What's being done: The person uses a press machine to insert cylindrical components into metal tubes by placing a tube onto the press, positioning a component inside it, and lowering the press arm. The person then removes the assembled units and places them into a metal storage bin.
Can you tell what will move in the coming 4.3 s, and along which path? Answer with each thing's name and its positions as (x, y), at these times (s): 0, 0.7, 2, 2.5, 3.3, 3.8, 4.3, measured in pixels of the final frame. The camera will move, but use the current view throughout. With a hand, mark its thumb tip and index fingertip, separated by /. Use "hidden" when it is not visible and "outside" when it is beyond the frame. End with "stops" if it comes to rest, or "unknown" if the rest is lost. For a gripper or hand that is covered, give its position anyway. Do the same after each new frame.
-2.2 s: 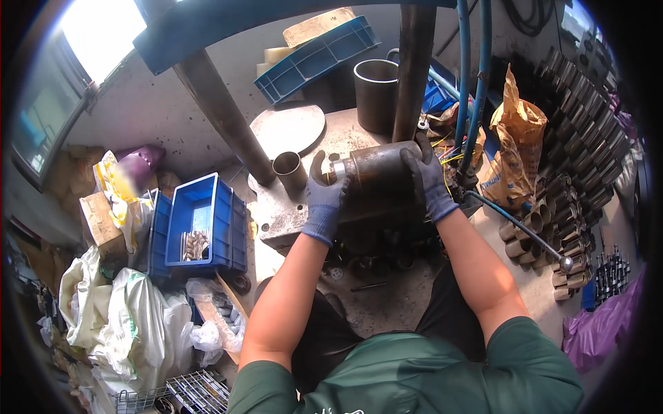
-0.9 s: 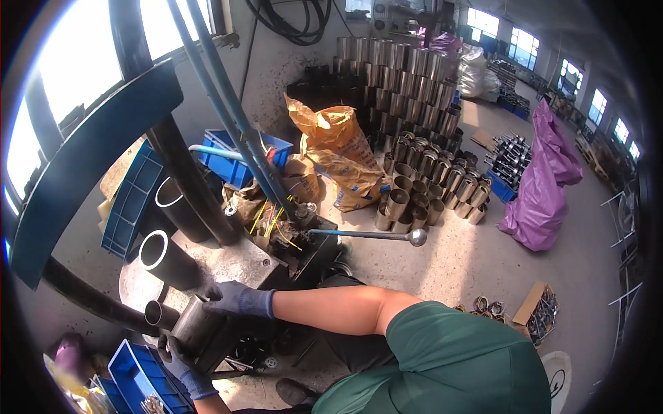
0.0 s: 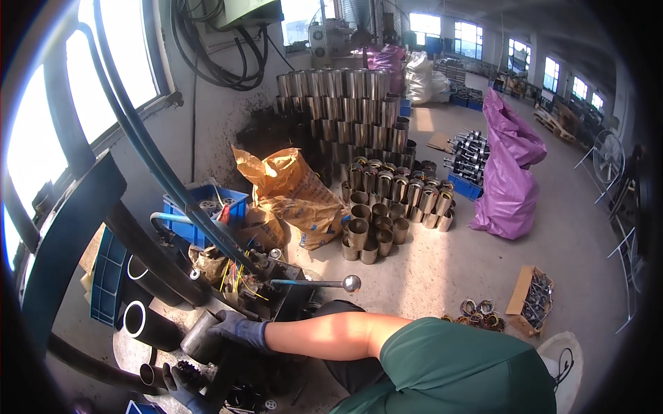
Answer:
thick-walled steel sleeve: (203, 336) (194, 315) (186, 309) stops
wound stator with coloured wires: (187, 374) (211, 367) (282, 346) (420, 272) (474, 324) hidden hidden
left hand: (173, 367)/(166, 361) (217, 363)/(182, 350) (223, 360)/(214, 342) (274, 382)/(263, 349) (270, 390)/(266, 378) (278, 391)/(274, 380) (280, 390)/(269, 377)
right hand: (206, 331)/(210, 322) (217, 335)/(194, 313) (293, 346)/(285, 330) (421, 275)/(427, 263) (469, 320)/(477, 322) (477, 318)/(481, 316) (389, 268)/(390, 266)

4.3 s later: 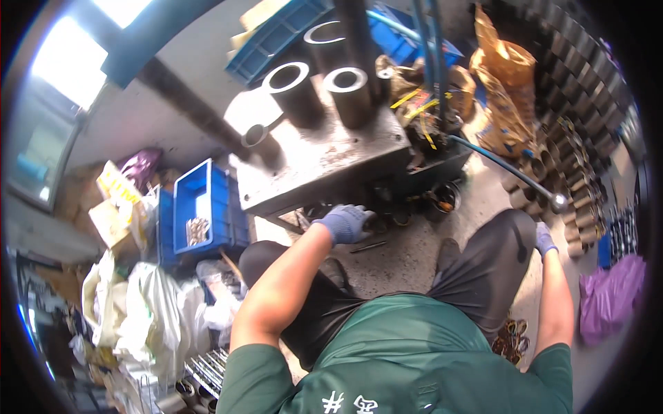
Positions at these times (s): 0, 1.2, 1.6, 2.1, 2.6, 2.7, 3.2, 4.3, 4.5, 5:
steel motor housing with windings: hidden outside outside outside (197, 412) (180, 395) (261, 212) (401, 173) (401, 165) (421, 118)
left hand: (369, 234)/(371, 215) (199, 409)/outside outside outside outside (159, 397)/(172, 396) (206, 202)/(230, 190) (353, 177)/(344, 164) (352, 167)/(345, 151) (338, 150)/(349, 144)
right hand: (525, 232)/(527, 232) (413, 207)/(404, 202) (431, 199)/(426, 190) (446, 206)/(439, 201) (433, 214)/(423, 206) (434, 215)/(421, 206) (393, 178)/(369, 173) (437, 167)/(425, 148) (439, 158)/(426, 147) (444, 110)/(433, 101)

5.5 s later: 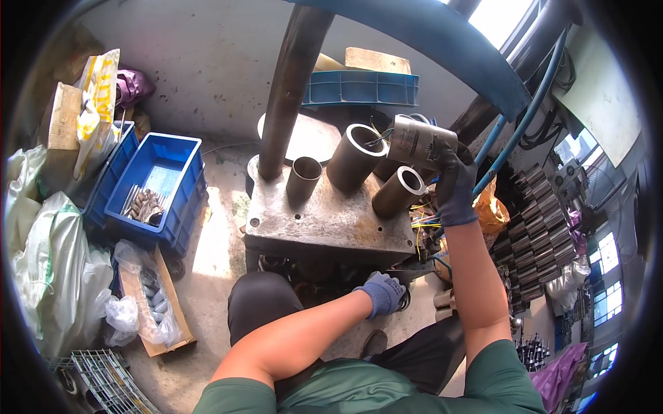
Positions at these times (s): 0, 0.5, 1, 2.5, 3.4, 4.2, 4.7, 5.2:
thick-walled steel sleeve: (398, 191) (398, 191) (398, 191) (398, 191) (398, 191) (384, 213) (433, 116) (399, 76)
steel motor housing with windings: (422, 144) (387, 125) (373, 119) (379, 132) stops
blue press lever with ball knob: (478, 290) (478, 290) (478, 290) hidden (488, 273) (488, 249) (495, 254) (490, 257)
left hand: (399, 302)/(397, 291) (390, 313)/(389, 302) (387, 319)/(390, 307) (381, 325)/(382, 310) (381, 297)/(386, 272) (385, 204)/(370, 187) (423, 105)/(406, 74) (403, 74)/(377, 46)
right hand: (446, 144)/(442, 140) (391, 112)/(394, 107) (372, 108)/(374, 98) (381, 117)/(389, 101) (530, 280)/(527, 274) (535, 244)/(539, 234) (538, 242)/(541, 235) (529, 246)/(531, 239)

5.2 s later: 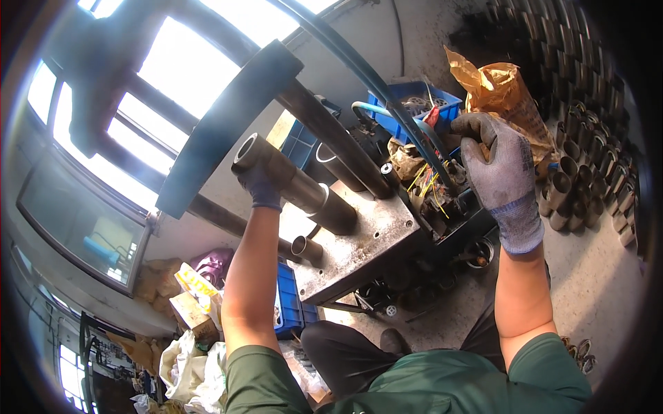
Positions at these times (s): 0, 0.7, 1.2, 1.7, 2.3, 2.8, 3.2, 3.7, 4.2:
thick-walled steel sleeve: (263, 162) (275, 168) stops
small thin-walled steel tube: (307, 248) (307, 248) (313, 244) (263, 224) (243, 152) (244, 155) (249, 154) (252, 161) (258, 165)
blue press lever with ball knob: (468, 179) (465, 195) (471, 194) (463, 200) (445, 215) (490, 243) (483, 248) stops
left hand: (268, 150)/(246, 155) (289, 150)/(263, 159) (308, 227)/(285, 243) (276, 213)/(252, 215) (265, 144)/(247, 154) (272, 142)/(253, 151) (275, 140)/(255, 148) (278, 146)/(257, 155) (283, 151)/(262, 159)
right hand: (466, 139)/(460, 128) (469, 143)/(462, 115) (465, 136)/(468, 117) (454, 144)/(463, 94) (460, 204)/(460, 174) (506, 326)/(526, 300) (500, 323)/(519, 307) (504, 311)/(516, 306) (501, 313)/(517, 307)

